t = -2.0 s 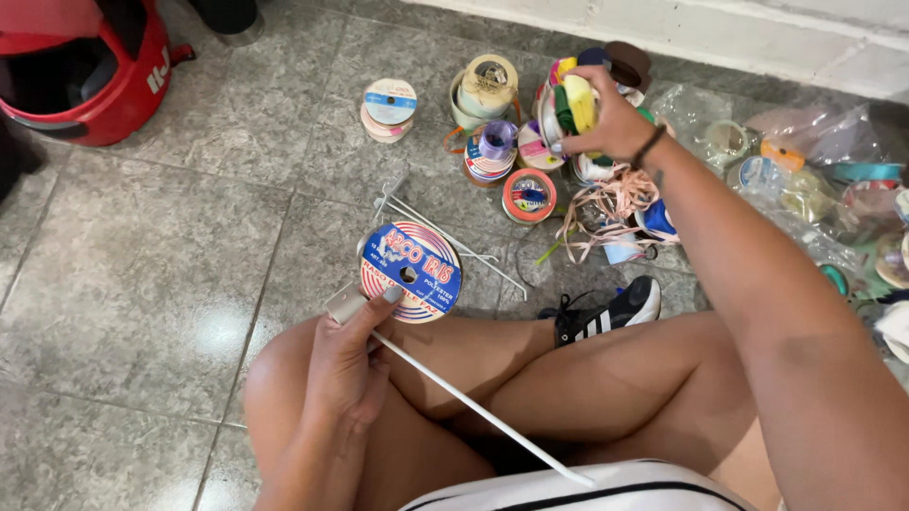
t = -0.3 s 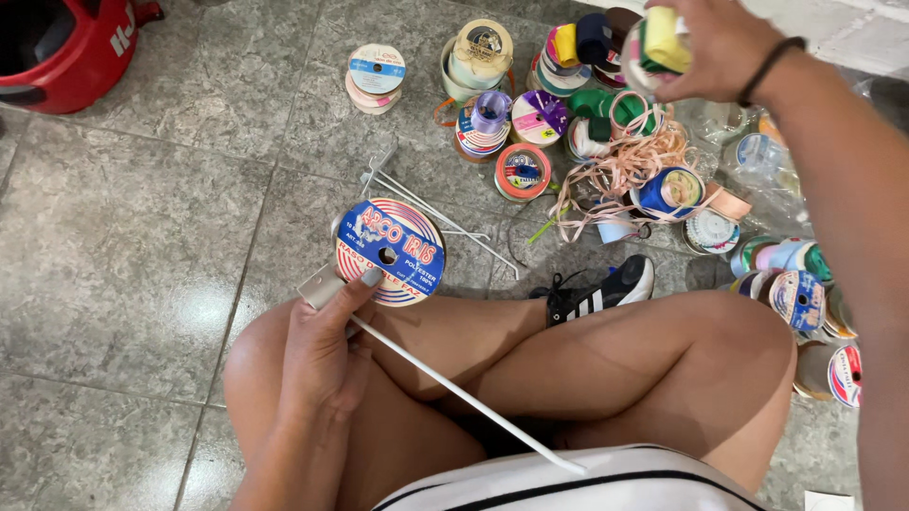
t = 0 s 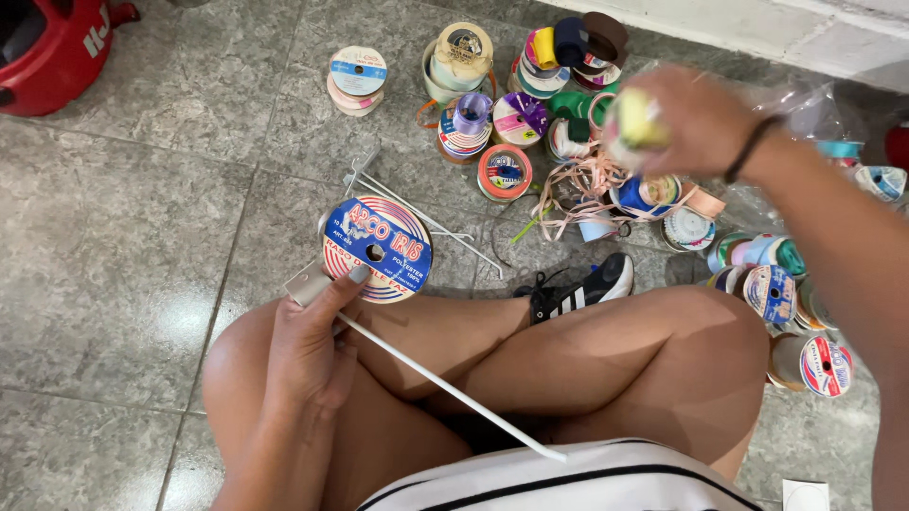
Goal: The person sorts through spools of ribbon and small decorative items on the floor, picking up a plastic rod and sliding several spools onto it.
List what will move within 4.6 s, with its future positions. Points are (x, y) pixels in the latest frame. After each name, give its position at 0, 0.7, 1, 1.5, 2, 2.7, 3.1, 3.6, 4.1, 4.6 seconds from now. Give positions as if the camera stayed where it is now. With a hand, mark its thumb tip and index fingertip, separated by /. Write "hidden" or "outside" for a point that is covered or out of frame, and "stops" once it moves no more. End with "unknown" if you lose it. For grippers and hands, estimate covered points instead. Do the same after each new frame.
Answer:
white display hook rod: (440, 383) (445, 392) (433, 389) (435, 390) (445, 388) (444, 376) (440, 351) (441, 349) stops
yellow ribbon spool with pink label: (520, 118) (520, 118) (520, 118) (520, 118) (518, 117) (539, 128) (559, 136) (557, 138) (543, 172) (560, 163)
spool with folded yellow, white and green ribbons: (633, 125) (431, 218) (425, 193) (437, 191) (456, 183) stops
left hand: (364, 272)/(361, 256) (363, 272)/(357, 267) (360, 275)/(359, 262) (360, 274)/(354, 265) (366, 271)/(364, 258) (366, 272)/(367, 257) (363, 261)/(332, 288) (366, 261)/(346, 266) (378, 257)/(359, 270) (375, 261)/(353, 273)
right hand: (632, 171)/(619, 99) (443, 244)/(411, 201) (442, 224)/(410, 171) (449, 219)/(413, 167) (533, 125)/(537, 107) (550, 149)/(554, 105) (574, 169)/(573, 108) (568, 174)/(576, 104) (537, 210)/(569, 121) (553, 190)/(557, 101)

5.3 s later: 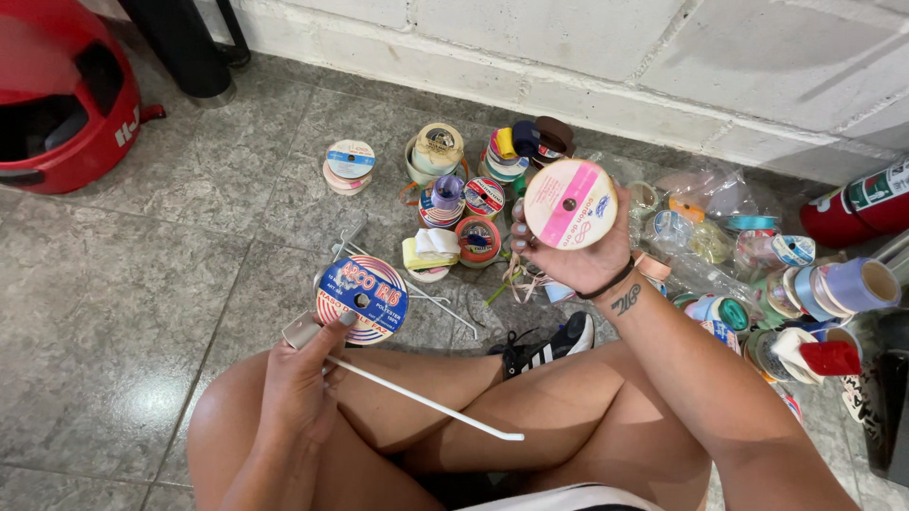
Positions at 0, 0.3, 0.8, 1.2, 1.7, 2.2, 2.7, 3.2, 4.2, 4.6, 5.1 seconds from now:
white display hook rod: (412, 396) (412, 395) (403, 379) (404, 372) (411, 372) (410, 374) (409, 373) (407, 371) (337, 361) (352, 360) (420, 372)
blue striped Arco Iris label disc: (361, 298) (362, 299) (341, 294) (338, 291) (340, 291) (340, 293) (341, 292) (341, 292) (370, 305) (380, 311) (354, 284)
thin cardboard spool of gray ribbon: (361, 299) (362, 301) (341, 295) (338, 292) (340, 293) (340, 295) (341, 294) (341, 293) (379, 300) (389, 305) (354, 285)
yellow ribbon spool with pink label: (570, 204) (554, 224) (533, 269) (527, 282) (528, 289) (531, 288) (489, 275) (491, 257) (517, 247) (510, 265) (491, 291)
left hand: (350, 317)/(320, 337) (350, 316)/(323, 333) (330, 312)/(309, 334) (339, 304)/(314, 324) (338, 307)/(315, 326) (339, 307)/(315, 327) (340, 307)/(317, 325) (340, 305)/(320, 322) (361, 328)/(352, 316) (376, 327)/(368, 314) (357, 293)/(342, 304)
right hand: (621, 185)/(526, 193) (582, 180)/(505, 221) (534, 211)/(488, 274) (523, 228)/(497, 268) (531, 231)/(495, 269) (531, 231)/(494, 267) (501, 286)/(480, 227) (503, 293)/(509, 206) (500, 292)/(531, 197) (497, 314)/(508, 211) (506, 292)/(474, 258)

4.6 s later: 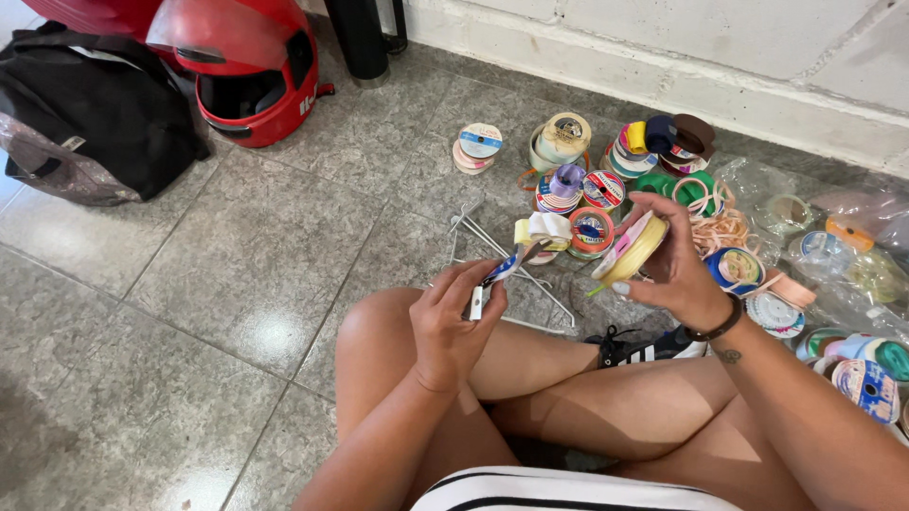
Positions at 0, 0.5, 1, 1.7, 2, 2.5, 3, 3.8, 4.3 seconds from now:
white display hook rod: (477, 302) (529, 332) (530, 328) (510, 295) (505, 297) (502, 303) (503, 313) (532, 348) (550, 372)
blue striped Arco Iris label disc: (507, 265) (482, 243) (482, 240) (438, 225) (438, 226) (438, 230) (444, 234) (483, 253) (512, 267)
thin cardboard spool of gray ribbon: (516, 261) (482, 244) (482, 241) (438, 226) (438, 227) (438, 231) (443, 236) (483, 255) (511, 269)
yellow ribbon spool with pink label: (632, 248) (607, 272) (611, 273) (644, 305) (628, 302) (608, 315) (597, 327) (499, 334) (509, 346)
left hand: (500, 280)/(498, 265) (483, 251)/(469, 258) (482, 255)/(465, 260) (443, 238)/(431, 243) (440, 242)/(427, 244) (437, 252)/(424, 259) (436, 252)/(425, 262) (485, 258)/(469, 276) (522, 272)/(503, 276)
right hand: (610, 294)/(638, 196) (624, 273)/(594, 239) (637, 265)/(591, 245) (692, 307)/(605, 265) (667, 310)/(605, 267) (636, 326)/(590, 268) (617, 340)/(579, 277) (518, 321)/(513, 290) (523, 262)/(518, 238)

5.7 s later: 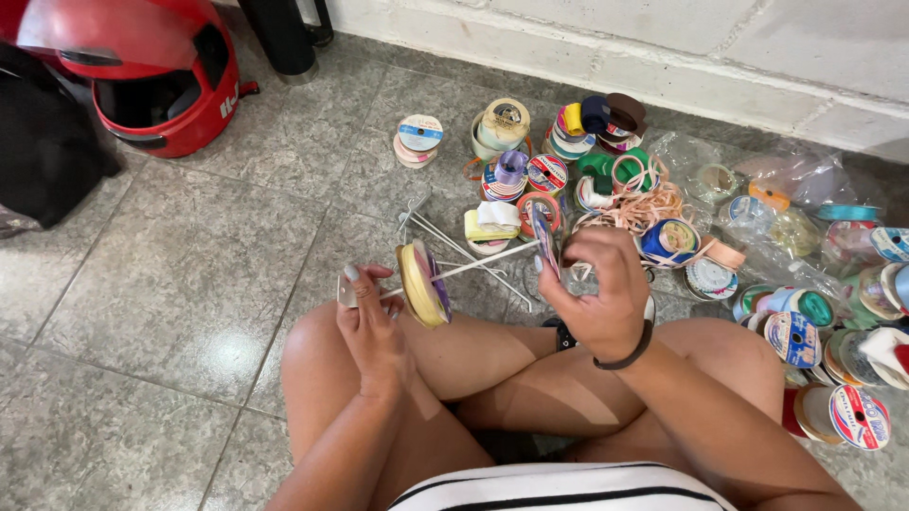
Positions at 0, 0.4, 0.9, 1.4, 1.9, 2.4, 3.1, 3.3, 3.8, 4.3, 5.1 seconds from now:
white display hook rod: (457, 271) (452, 269) (468, 263) (513, 252) (504, 241) (520, 154) (439, 160) (513, 190) (536, 200) (532, 198) (533, 210)
blue striped Arco Iris label disc: (543, 241) (552, 234) (506, 250) (454, 273) (451, 266) (443, 190) (370, 202) (429, 212) (491, 196) (484, 198) (451, 225)
thin cardboard spool of gray ribbon: (548, 241) (558, 233) (507, 254) (449, 276) (445, 269) (433, 192) (369, 203) (422, 215) (446, 219) (448, 217) (443, 227)
yellow ribbon spool with pink label: (422, 284) (413, 284) (418, 284) (436, 280) (432, 273) (415, 198) (351, 207) (406, 216) (426, 222) (428, 222) (426, 230)
left hand: (346, 268)/(382, 274) (338, 272)/(375, 277) (346, 269)/(385, 268) (386, 260)/(406, 220) (387, 253)/(403, 214) (383, 154)/(416, 158) (329, 180)/(370, 153) (382, 175)/(419, 166) (391, 187)/(427, 174) (395, 183)/(431, 175) (408, 190)/(442, 189)
right hand: (542, 254)/(566, 250) (564, 257)/(581, 258) (518, 269)/(537, 266) (467, 321)/(472, 292) (500, 288)/(505, 256) (522, 220)/(519, 196) (631, 147)/(640, 125) (523, 228)/(534, 174) (473, 252)/(511, 133) (468, 257)/(492, 166) (449, 225)/(451, 175)

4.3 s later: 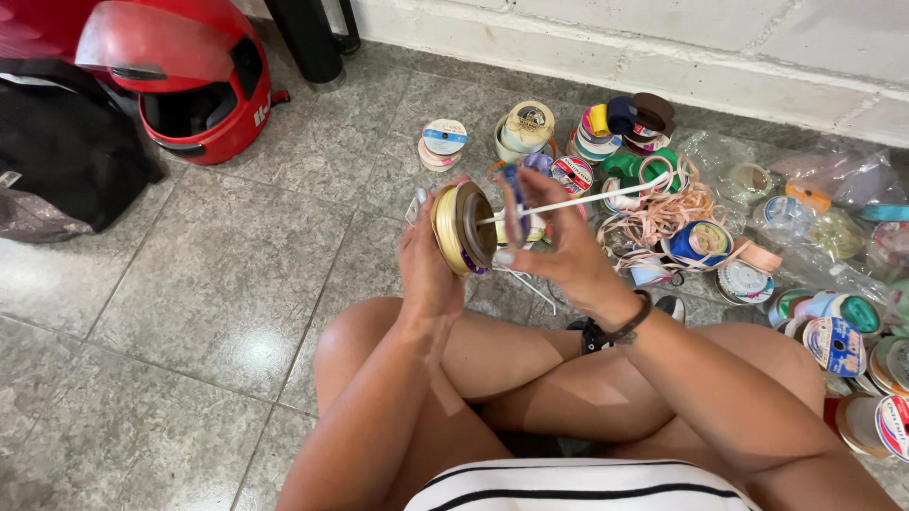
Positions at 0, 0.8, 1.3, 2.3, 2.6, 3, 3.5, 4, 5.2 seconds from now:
white display hook rod: (561, 204) (562, 216) (555, 219) (560, 228) (553, 224) (544, 216) (520, 204) (501, 201) (541, 245)
blue striped Arco Iris label disc: (514, 206) (480, 232) (480, 231) (477, 232) (489, 231) (726, 217) (569, 236) (334, 293) (334, 293)
thin cardboard spool of gray ribbon: (477, 224) (472, 233) (471, 232) (469, 233) (469, 233) (470, 227) (461, 223) (452, 218) (488, 254)
yellow ribbon spool with pink label: (457, 229) (455, 236) (454, 235) (453, 235) (452, 236) (453, 231) (446, 226) (440, 220) (480, 254)
left hand: (426, 191)/(460, 182) (438, 197)/(471, 196) (442, 193)/(483, 192) (433, 196)/(469, 184) (437, 199)/(468, 190) (434, 195)/(473, 187) (426, 194)/(457, 181) (418, 190)/(453, 175) (451, 199)/(493, 192)
right hand: (499, 264)/(522, 174) (480, 233)/(481, 182) (501, 230)/(508, 187) (499, 239)/(510, 191) (516, 214)/(509, 179) (733, 186)/(682, 134) (594, 223)/(594, 197) (499, 189)/(495, 180) (512, 208)/(520, 218)

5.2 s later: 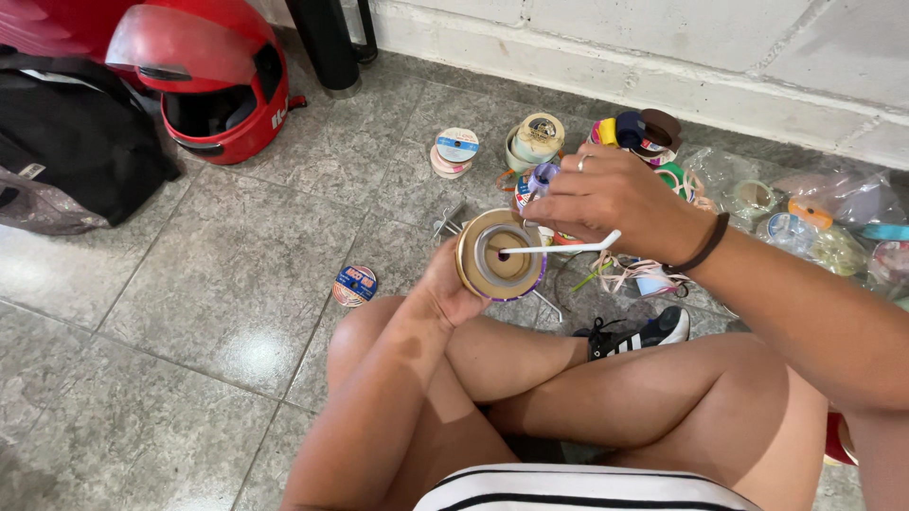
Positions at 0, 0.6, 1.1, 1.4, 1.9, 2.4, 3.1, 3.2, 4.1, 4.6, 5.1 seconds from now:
white display hook rod: (554, 248) (565, 239) (574, 224) (576, 225) (574, 220) (582, 233) (603, 281) (598, 288) (674, 259) (655, 296) (633, 277)
thin cardboard spool of gray ribbon: (504, 254) (510, 257) (504, 242) (506, 241) (499, 234) (498, 234) (525, 251) (523, 250) (576, 209) (574, 232) (561, 233)
yellow ribbon spool with pink label: (494, 255) (500, 261) (486, 244) (488, 245) (482, 239) (479, 235) (512, 247) (509, 248) (563, 202) (560, 226) (553, 229)
left hand: (468, 201)/(509, 196) (471, 201)/(506, 194) (464, 198)/(497, 191) (463, 198)/(494, 191) (456, 196)/(485, 190) (456, 193)/(484, 181) (490, 201)/(531, 185) (487, 202)/(525, 186) (442, 239)/(451, 209) (575, 239)/(552, 166) (559, 232)/(545, 204)
right hand: (532, 209)/(539, 218) (499, 218)/(466, 210) (532, 249)/(510, 183) (511, 299)/(488, 192) (526, 284)/(532, 144) (524, 264)/(524, 182) (553, 224)/(533, 214) (546, 233)/(530, 219) (598, 202)/(594, 179) (587, 225)/(582, 191) (579, 214)/(569, 189)

